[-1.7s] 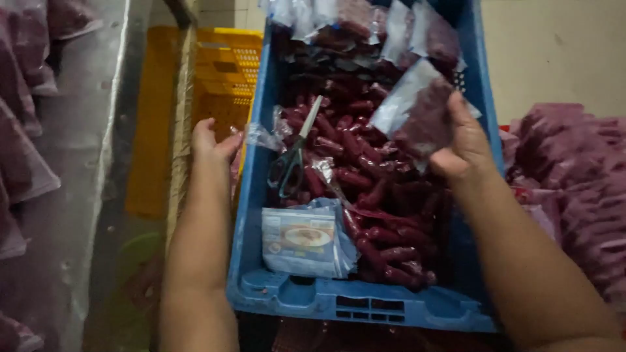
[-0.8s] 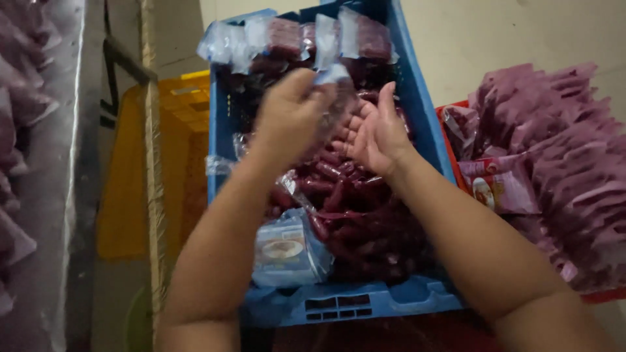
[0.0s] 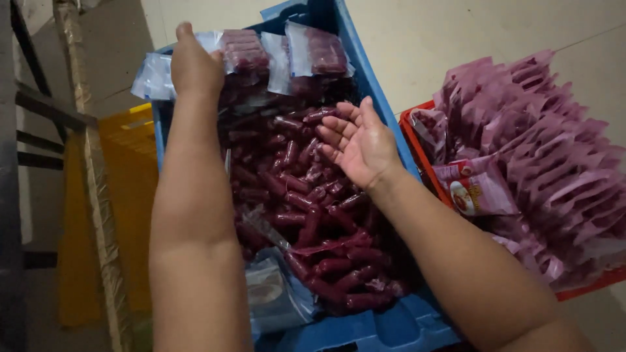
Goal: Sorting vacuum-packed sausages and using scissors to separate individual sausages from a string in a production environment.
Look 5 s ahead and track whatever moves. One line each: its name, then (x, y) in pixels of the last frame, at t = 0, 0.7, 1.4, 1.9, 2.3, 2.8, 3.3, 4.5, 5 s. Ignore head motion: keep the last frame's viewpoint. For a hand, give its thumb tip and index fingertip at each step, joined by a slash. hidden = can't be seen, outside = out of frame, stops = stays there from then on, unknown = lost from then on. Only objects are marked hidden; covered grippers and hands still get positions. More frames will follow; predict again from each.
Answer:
blue printed plastic pouch: (269, 291) (253, 283) (229, 236) (278, 153) (319, 106) (352, 109) (320, 140) (283, 143) (297, 114)
small red sausage: hidden hidden hidden hidden hidden hidden (254, 163) (274, 176) (305, 152)
left hand: (217, 52)/(188, 27) (242, 279)/(247, 264) (217, 248)/(208, 242) (250, 202)/(244, 168) (306, 138)/(291, 144) (311, 162)/(327, 136) (262, 166)/(253, 163) (283, 174)/(266, 182) (209, 170)/(201, 173)
right hand: (370, 99)/(339, 108) (285, 155)/(283, 153) (274, 165)/(278, 187) (304, 157)/(295, 141) (314, 123)/(313, 124) (369, 93)/(358, 70) (318, 122)/(307, 104) (286, 157)/(282, 148) (297, 132)/(293, 120)

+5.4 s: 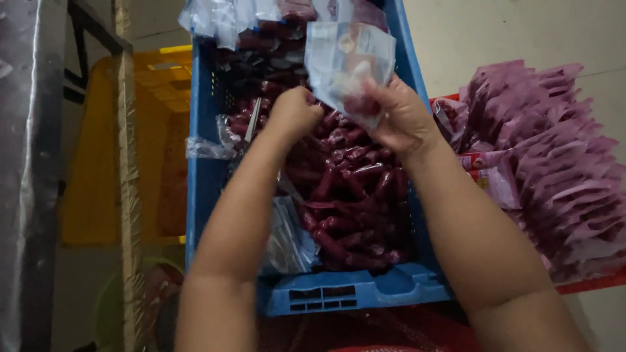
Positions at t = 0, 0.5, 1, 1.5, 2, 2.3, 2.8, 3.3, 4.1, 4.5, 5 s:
blue printed plastic pouch: (350, 70) (348, 73) (334, 84) (337, 90) (377, 58) (374, 56) (349, 78) (351, 93) (352, 86) (389, 70) (390, 59)
small red sausage: (360, 105) (352, 113) (341, 121) (341, 130) (366, 100) (364, 101) (350, 117) hidden hidden hidden (382, 103)
small red sausage: hidden (269, 78) (273, 94) (317, 97) (375, 84) (373, 85) (354, 104) hidden hidden hidden hidden
small red sausage: hidden hidden hidden hidden hidden hidden (283, 77) (331, 88) (341, 97) hidden hidden
bunch of pink plastic casings: (261, 100) (251, 98) (243, 96) hidden hidden hidden hidden hidden hidden hidden (317, 35)
left hand: (316, 110)/(314, 109) (288, 89)/(282, 73) (275, 94)/(264, 79) (322, 100)/(310, 100) (290, 82)/(293, 75) (302, 107)/(298, 96) (271, 89)/(288, 66) (327, 83)/(319, 97) (349, 102)/(339, 108) (356, 53)/(350, 59) (320, 44)/(333, 38)
right hand: (366, 83)/(359, 60) (366, 72)/(357, 68) (350, 81)/(344, 76) (341, 90)/(335, 86) (422, 48)/(381, 47) (421, 47)/(379, 43) (390, 55)/(345, 64) (363, 76)/(343, 76) (389, 63)/(343, 64) (395, 54)/(375, 49) (440, 44)/(386, 42)

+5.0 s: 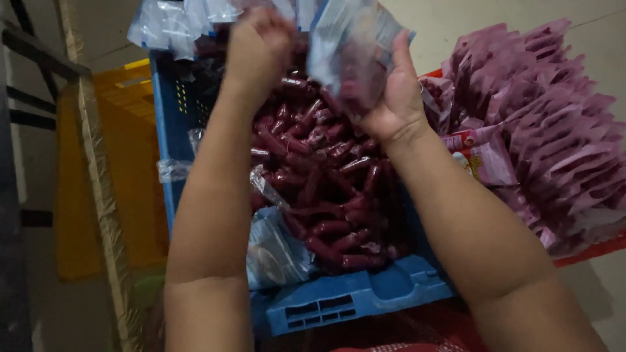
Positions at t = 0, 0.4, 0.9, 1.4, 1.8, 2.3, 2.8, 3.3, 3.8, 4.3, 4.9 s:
blue printed plastic pouch: (356, 51) (331, 65) (306, 91) (357, 63) (368, 48) (335, 68) (310, 96) (309, 114) (319, 105) (330, 88) (313, 94)
small red sausage: (354, 100) (334, 109) (342, 104) (351, 98) (358, 93) (337, 113) hidden hidden hidden hidden hidden
small red sausage: hidden hidden (276, 82) (340, 49) (386, 43) (350, 57) hidden hidden hidden hidden hidden
small red sausage: hidden hidden hidden hidden hidden (263, 76) (280, 95) (296, 104) hidden hidden hidden
bunch of pink plastic casings: (274, 34) (286, 35) (304, 37) (326, 38) (298, 59) (266, 82) (236, 104) (254, 102) (270, 100) (135, 135) hidden
left hand: (278, 44)/(291, 35) (294, 78)/(290, 76) (279, 76)/(267, 73) (338, 36)/(314, 51) (322, 111)/(331, 94) (258, 90)/(260, 73) (272, 110)/(265, 98) (286, 111)/(279, 110) (269, 95)/(252, 100) (129, 129)/(125, 108) (141, 138)/(158, 145)
right hand: (407, 28)/(349, 32) (386, 30)/(337, 37) (350, 53)/(307, 71) (371, 43)/(344, 38) (434, 21)/(378, 26) (412, 26)/(338, 34) (361, 56)/(301, 68) (310, 90)/(298, 93) (322, 75)/(308, 82) (347, 62)/(335, 61) (337, 65)/(335, 79)

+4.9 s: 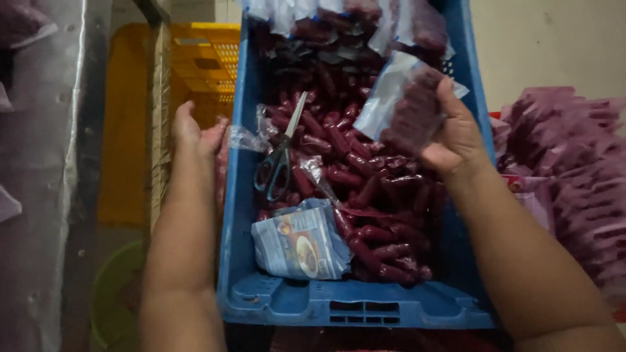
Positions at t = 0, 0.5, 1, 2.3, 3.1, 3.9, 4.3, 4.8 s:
blue printed plastic pouch: (407, 104) (398, 101) (353, 1) hidden hidden hidden hidden hidden
blue printed plastic pouch: (295, 242) (295, 242) (295, 242) (296, 243) (338, 166) (382, 130) (427, 115) (436, 119)
left hand: (193, 99)/(203, 111) (410, 92)/(362, 64) (355, 3)/(357, 1) (286, 130)/(284, 126) (316, 155)/(319, 144) (373, 146)/(366, 128) (385, 116)/(381, 111) (370, 142)/(369, 137)
right hand: (444, 83)/(435, 95) (429, 83)/(386, 84) (451, 79)/(431, 83) (299, 233)/(304, 196) (359, 140)/(363, 131) (367, 132)/(373, 130) (445, 98)/(453, 77) (459, 100)/(448, 72)

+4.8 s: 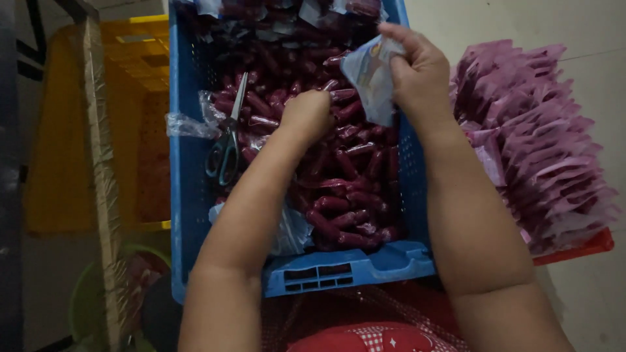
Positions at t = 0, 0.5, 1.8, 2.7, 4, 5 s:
blue printed plastic pouch: (374, 78) (358, 90) (309, 74) (357, 39) (330, 59) (358, 48)
small red sausage: (339, 96) (292, 94) (329, 103) hidden (335, 101) (355, 95)
small red sausage: hidden hidden hidden hidden (270, 72) (358, 73)
bunch of pink and clear plastic casings: hidden hidden hidden (300, 39) (194, 66) (250, 50)
left hand: (325, 116)/(324, 111) (278, 95)/(280, 98) (297, 112)/(293, 114) (287, 43)/(269, 46) (260, 73)/(254, 59) (295, 87)/(271, 79)
right hand: (395, 56)/(379, 28) (366, 63)/(356, 44) (340, 72)/(324, 55) (366, 54)/(370, 48) (344, 70)/(340, 68) (376, 45)/(351, 46)

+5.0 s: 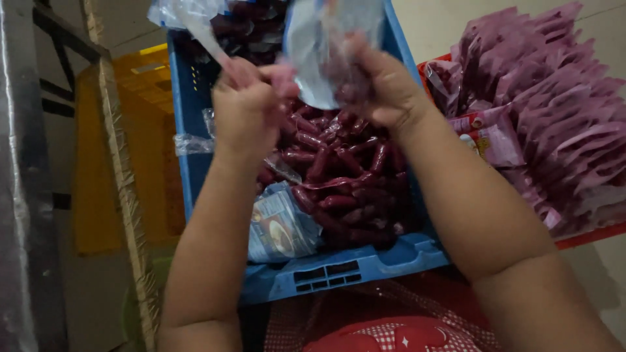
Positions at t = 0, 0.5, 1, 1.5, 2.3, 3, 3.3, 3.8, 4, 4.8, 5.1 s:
blue printed plastic pouch: (333, 47) (344, 39) (326, 50) (310, 82) (357, 46) (367, 36) (377, 28) (316, 70) (301, 97) (330, 81) (323, 82)
small red sausage: hidden hidden (235, 67) (286, 89) (341, 47) hidden hidden hidden hidden hidden hidden
small red sausage: hidden hidden hidden hidden hidden hidden (334, 91) (256, 81) (284, 96) (317, 69) hidden
bunch of pink and clear plastic casings: (230, 66) (211, 63) (195, 60) (260, 60) (286, 23) (251, 43) (239, 50) (218, 62) (253, 64) (252, 44) (269, 43)
left hand: (279, 94)/(254, 90) (355, 128)/(344, 116) (219, 76)/(213, 71) (288, 88)/(277, 99) (321, 64)/(301, 38) (368, 131)/(355, 116) (331, 113)/(329, 115) (252, 91)/(242, 84) (272, 93)/(256, 99) (294, 80)/(267, 69) (290, 74)/(286, 37)
right hand: (351, 40)/(331, 45) (362, 40)/(352, 38) (373, 21)/(325, 29) (320, 75)/(303, 77) (369, 33)/(341, 33) (408, 9)/(361, 17) (420, 3)/outside (357, 30)/(320, 50) (314, 69)/(301, 79) (337, 52)/(313, 58) (331, 62)/(314, 65)

